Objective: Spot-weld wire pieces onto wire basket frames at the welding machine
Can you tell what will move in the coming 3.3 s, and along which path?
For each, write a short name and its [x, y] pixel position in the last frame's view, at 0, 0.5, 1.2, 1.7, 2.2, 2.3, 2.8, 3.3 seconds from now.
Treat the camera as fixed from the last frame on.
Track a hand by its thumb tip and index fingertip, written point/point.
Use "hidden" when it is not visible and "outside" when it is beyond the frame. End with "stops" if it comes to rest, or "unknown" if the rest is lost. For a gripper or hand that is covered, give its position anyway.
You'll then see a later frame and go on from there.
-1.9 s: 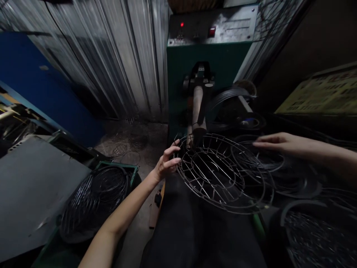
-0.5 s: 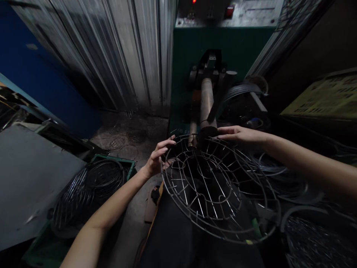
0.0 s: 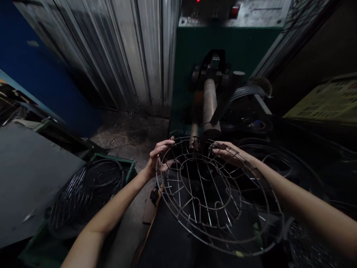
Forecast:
round wire basket with crossbars: [215, 192] [213, 188] [202, 183] [201, 180] [199, 175] [196, 174] [193, 158] [191, 168]
left hand: [176, 164]/[168, 146] [173, 163]/[166, 145] [170, 157]/[159, 139] [167, 140]/[163, 133] [167, 136]/[166, 133] [168, 136]/[166, 134] [169, 116]/[172, 132] [168, 132]/[164, 123]

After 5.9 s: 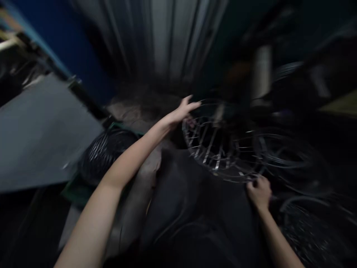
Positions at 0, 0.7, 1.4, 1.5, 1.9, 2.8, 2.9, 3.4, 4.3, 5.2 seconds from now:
round wire basket with crossbars: hidden [214, 136] [224, 154] [221, 158] [214, 171] [215, 157] [216, 156] [231, 136] [232, 142] [235, 109]
right hand: [251, 178]/[250, 175] [256, 177]/[252, 174] [288, 192]/[280, 186] unknown

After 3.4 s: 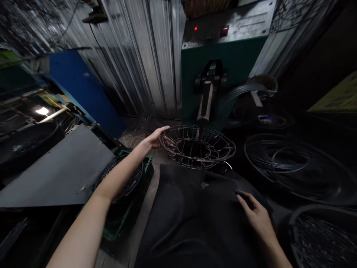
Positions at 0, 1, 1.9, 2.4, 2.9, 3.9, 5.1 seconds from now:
round wire basket with crossbars: [197, 147] [200, 152] [196, 128] [194, 128] [192, 134] stops
left hand: [169, 127]/[174, 137] [172, 136]/[167, 130] [169, 126]/[165, 123] [167, 127]/[165, 126] [167, 135]/[166, 133] [166, 131]/[164, 132] [169, 128]/[167, 129]
right hand: [238, 196]/[236, 193] [225, 193]/[224, 191] [227, 164]/[227, 162] [212, 150]/[214, 153] [216, 147]/[220, 146] [210, 147]/[215, 148] [213, 145]/[217, 146]

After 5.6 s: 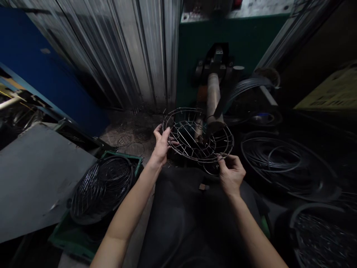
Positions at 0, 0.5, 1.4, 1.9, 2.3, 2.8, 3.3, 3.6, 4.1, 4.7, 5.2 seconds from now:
round wire basket with crossbars: [197, 135] [193, 133] [192, 131] [189, 131] [188, 130] [186, 127] [185, 128] [186, 128] [188, 128] [185, 127] [183, 127]
left hand: [169, 126]/[163, 125] [164, 128]/[161, 125] [162, 129]/[157, 124] [160, 128]/[158, 126] [160, 127]/[156, 124] [157, 125]/[154, 122] [158, 126]/[154, 122] [158, 126]/[154, 122] [159, 127]/[153, 124] [159, 127]/[151, 124] [158, 122]/[147, 114]
right hand: [218, 156]/[221, 156] [214, 154]/[215, 154] [213, 154]/[214, 152] [211, 150]/[213, 149] [211, 150]/[215, 151] [211, 148]/[215, 150] [210, 148]/[216, 151] [210, 148]/[215, 151] [223, 149]/[227, 144] [257, 156]/[255, 151] [267, 168]/[264, 163]

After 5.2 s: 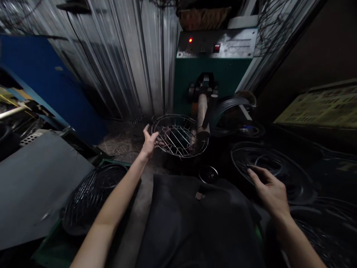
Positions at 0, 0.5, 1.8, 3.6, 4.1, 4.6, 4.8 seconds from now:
round wire basket with crossbars: [180, 136] [180, 134] [202, 220] [191, 228] [133, 125] hidden hidden
round wire frame with open center: hidden hidden hidden hidden hidden [208, 207] [194, 206]
left hand: [159, 131]/[149, 125] [170, 140]/[144, 119] [193, 216]/[197, 215] [179, 238]/[180, 241] [130, 116]/[130, 111] [182, 194]/[182, 181] [180, 191]/[177, 182]
right hand: [248, 170]/[247, 167] [236, 181]/[234, 178] [201, 208]/[201, 215] unknown

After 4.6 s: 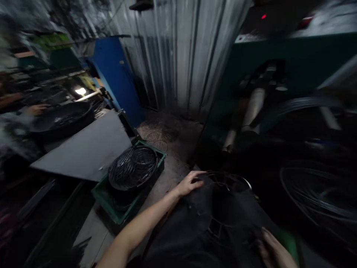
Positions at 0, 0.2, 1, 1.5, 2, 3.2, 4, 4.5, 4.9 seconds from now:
round wire frame with open center: [229, 208] [210, 203] [217, 203] [219, 206] [217, 208] [222, 203] [220, 205] [219, 207] [219, 207]
left hand: [202, 186]/[204, 175] [200, 184]/[198, 175] [200, 177]/[199, 169] [191, 175]/[194, 171] [189, 180]/[193, 175] [193, 183]/[194, 177] [193, 183]/[195, 179] [135, 166]/[131, 164] [129, 167]/[128, 166]

